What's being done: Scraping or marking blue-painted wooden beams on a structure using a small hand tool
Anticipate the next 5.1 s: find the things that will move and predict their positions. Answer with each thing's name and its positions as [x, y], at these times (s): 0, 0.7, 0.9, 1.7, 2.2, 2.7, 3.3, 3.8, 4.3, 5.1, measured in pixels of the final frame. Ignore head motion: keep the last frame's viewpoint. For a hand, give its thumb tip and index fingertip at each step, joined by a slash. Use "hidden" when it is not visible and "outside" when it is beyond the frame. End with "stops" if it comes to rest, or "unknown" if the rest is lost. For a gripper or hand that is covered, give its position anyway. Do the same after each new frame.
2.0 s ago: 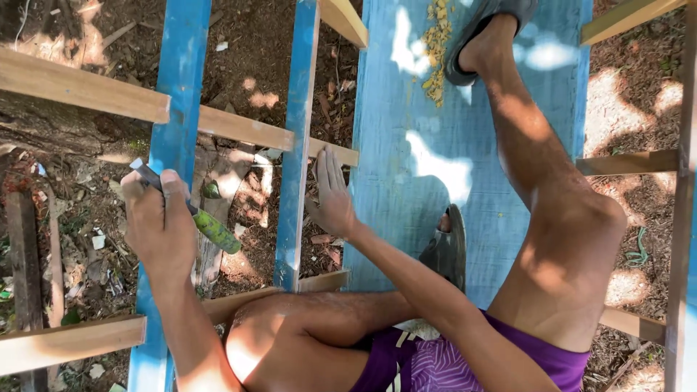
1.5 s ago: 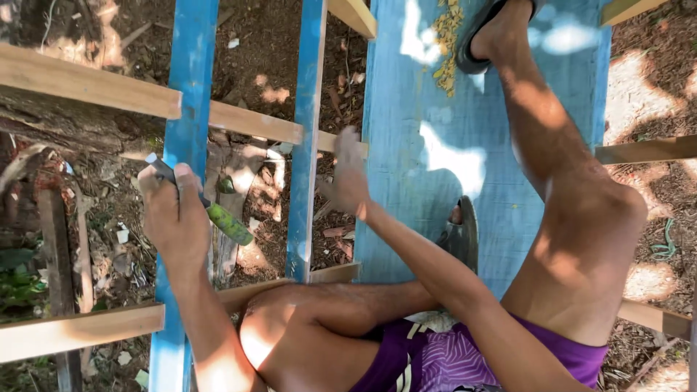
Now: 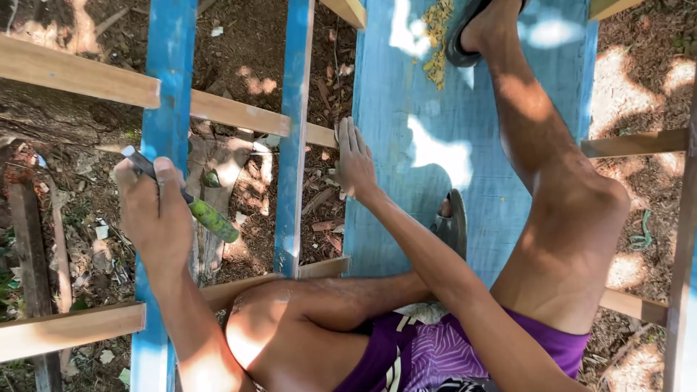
folded piece of sandpaper: [338, 133] [346, 147] [346, 152] [339, 154] [340, 130] [345, 143] [346, 150] [325, 130] [332, 145] hidden
left hand: [160, 165]/[181, 189] [160, 167]/[176, 186] [161, 164]/[174, 187] [160, 160]/[170, 178] [163, 162]/[175, 184] [164, 164]/[183, 187] [161, 161]/[178, 182] [164, 164]/[177, 196] [162, 164]/[180, 197] [160, 166]/[186, 193]
right hand: [344, 164]/[346, 122] [327, 172]/[352, 136] [328, 176]/[352, 136] [318, 175]/[350, 135] [314, 162]/[347, 125] [320, 172]/[349, 129] [324, 180]/[353, 136] [308, 158]/[337, 116] [317, 175]/[334, 131] [314, 148]/[324, 122]

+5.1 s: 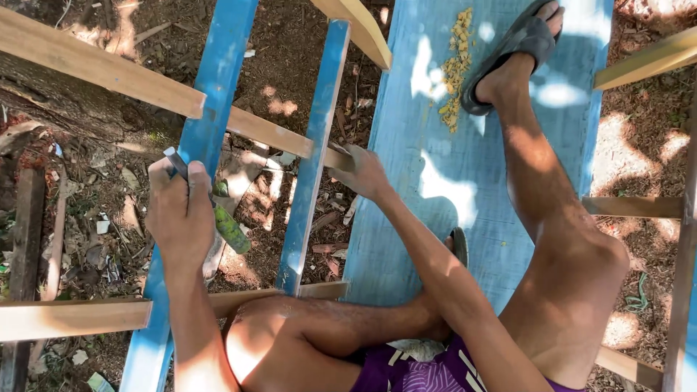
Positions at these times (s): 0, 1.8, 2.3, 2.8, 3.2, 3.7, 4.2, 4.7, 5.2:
green-handled chisel: [213, 205] hidden [218, 206] [215, 210] [217, 222] [215, 219] [219, 221] [214, 211] [214, 214]
right hand: [329, 172]/[341, 149] [328, 204]/[350, 147] [317, 193]/[347, 150] [330, 195]/[353, 148] [346, 181]/[351, 151] [268, 171]/[273, 134] [238, 178]/[263, 126] [213, 165]/[231, 107] [209, 182]/[243, 128]

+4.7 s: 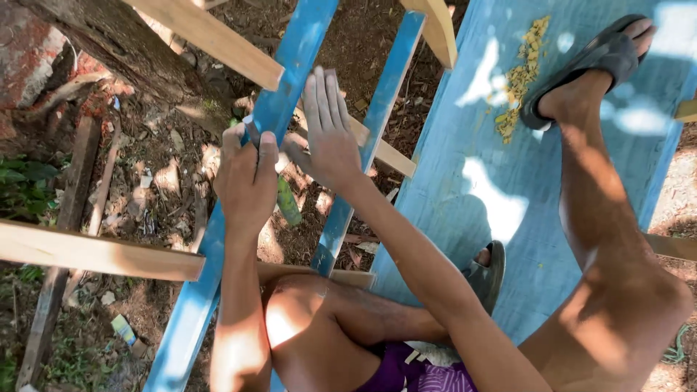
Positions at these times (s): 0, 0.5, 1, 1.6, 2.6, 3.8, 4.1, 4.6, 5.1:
green-handled chisel: [279, 183] [278, 186] [277, 186] [312, 202] [315, 151] [317, 114] [324, 98] [325, 83] [330, 79]
folded piece of sandpaper: hidden hidden hidden hidden [328, 226] [325, 193] [328, 172] [330, 153] [333, 151]
left hand: [267, 145]/[273, 162] [265, 145]/[271, 161] [264, 145]/[271, 161] [301, 140]/[322, 164] [312, 135]/[326, 121] [314, 123]/[326, 121] [298, 126]/[311, 150] [291, 125]/[314, 140] [290, 120]/[321, 128]
right hand: [280, 140]/[309, 86] [272, 156]/[314, 109] [281, 124]/[313, 78] [353, 190]/[338, 178] [325, 168]/[306, 175] [327, 135]/[311, 143] [334, 116]/[311, 117] [334, 101]/[308, 96] [339, 97]/[312, 95]

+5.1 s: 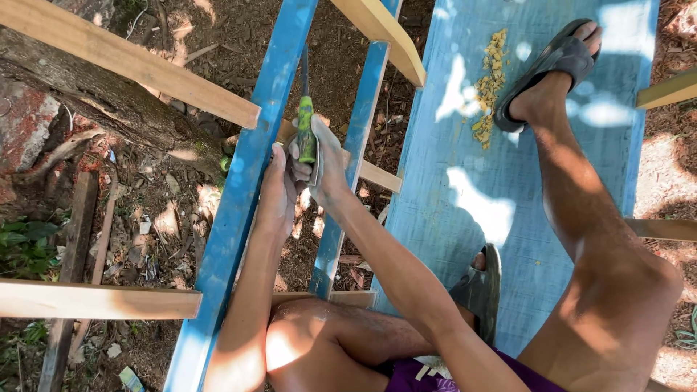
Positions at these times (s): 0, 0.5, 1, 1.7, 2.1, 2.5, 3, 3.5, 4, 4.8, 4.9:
green-handled chisel: [306, 103] [323, 35] [319, 74] [318, 47] [325, 109] [274, 147] [220, 178] [223, 168] [228, 178] stops
folded piece of sandpaper: [317, 169] [331, 95] [332, 134] [325, 109] [335, 174] [323, 192] [324, 132] [322, 129] [308, 84] [322, 108] [329, 114]
left hand: [273, 145]/[304, 149] [271, 149]/[297, 135] [273, 144]/[299, 137] [270, 144]/[297, 138] [280, 144]/[300, 136] [275, 159]/[291, 149] [216, 173]/[237, 173] [222, 171]/[245, 173] [220, 175]/[246, 176] [223, 172]/[243, 179] [224, 171]/[246, 177]
right hand: [316, 119]/[292, 120] [332, 50]/[308, 58] [332, 87]/[309, 90] [328, 59]/[307, 62] [329, 128]/[323, 131] [327, 151]/[318, 181] [316, 123]/[318, 134] [318, 107]/[319, 132] [308, 89]/[308, 85] [315, 104]/[311, 100] [319, 111]/[316, 103]

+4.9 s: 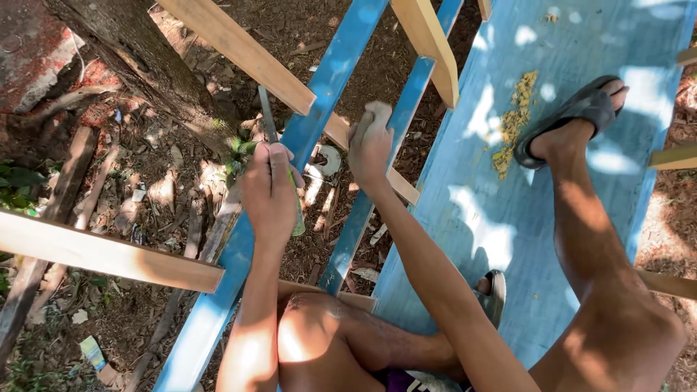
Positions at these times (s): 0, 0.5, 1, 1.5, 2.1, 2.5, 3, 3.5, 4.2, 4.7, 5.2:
green-handled chisel: [279, 156] [280, 159] [313, 149] [358, 170] [333, 161] [331, 163] [328, 157] [329, 137] [322, 152] [336, 124] [320, 165]
folded piece of sandpaper: [375, 115] [359, 85] [357, 155] [355, 235] [316, 230] [313, 230] [307, 228] [312, 206] [303, 223] [315, 188] [303, 232]
left hand: [278, 150]/[294, 160] [271, 151]/[294, 159] [312, 148]/[322, 167] [332, 158]/[323, 143] [331, 159]/[324, 143] [329, 158]/[324, 143] [327, 159]/[325, 145] [320, 156]/[321, 147] [313, 158]/[318, 147] stops
right hand: [366, 111]/[365, 103] [358, 89]/[353, 95] [326, 199]/[317, 190] [340, 193]/[339, 188] [330, 179]/[326, 166] [326, 178]/[336, 150] [322, 171]/[334, 145] [323, 150]/[338, 127] [318, 168]/[330, 142] [324, 139]/[342, 120] [313, 181]/[327, 152]

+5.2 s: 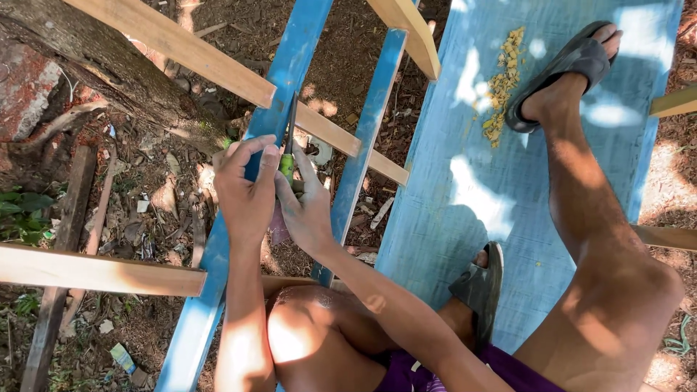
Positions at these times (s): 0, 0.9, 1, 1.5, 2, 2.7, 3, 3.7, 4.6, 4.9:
green-handled chisel: [288, 157] [288, 135] [290, 126] [303, 97] [315, 65] [296, 121] [298, 107] [309, 75] [309, 109] [309, 100]
folded piece of sandpaper: [279, 226] [279, 203] [280, 195] [288, 158] [300, 124] [286, 187] [287, 171] [295, 138] [302, 173] [301, 163]
right hand: [281, 174]/[294, 143] [279, 149]/[294, 123] [282, 139]/[299, 117] [291, 103]/[312, 83] [301, 76]/[324, 57] [284, 135]/[302, 112] [285, 117]/[307, 96] [295, 85]/[316, 64] [302, 119]/[315, 96] [301, 113]/[315, 89]

